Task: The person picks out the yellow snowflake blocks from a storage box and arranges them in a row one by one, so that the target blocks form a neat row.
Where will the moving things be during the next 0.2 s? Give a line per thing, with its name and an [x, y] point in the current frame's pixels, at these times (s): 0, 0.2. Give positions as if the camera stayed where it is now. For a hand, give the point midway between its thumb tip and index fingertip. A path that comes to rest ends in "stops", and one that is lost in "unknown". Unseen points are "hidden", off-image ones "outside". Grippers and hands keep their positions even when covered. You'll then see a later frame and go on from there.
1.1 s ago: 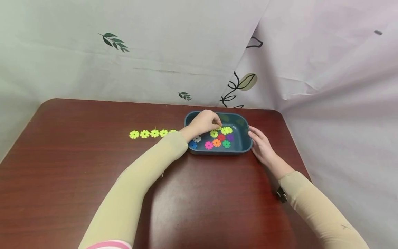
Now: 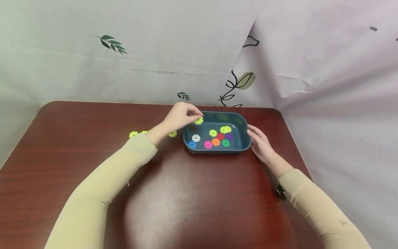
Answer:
yellow snowflake block: [199, 120] [188, 118]
left hand: [198, 117] [188, 113]

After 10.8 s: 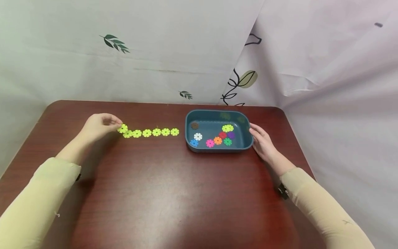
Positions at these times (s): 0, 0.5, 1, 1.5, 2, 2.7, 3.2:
left hand: [116, 125] [111, 129] [111, 130] [111, 131] [114, 123] [151, 110] [176, 105]

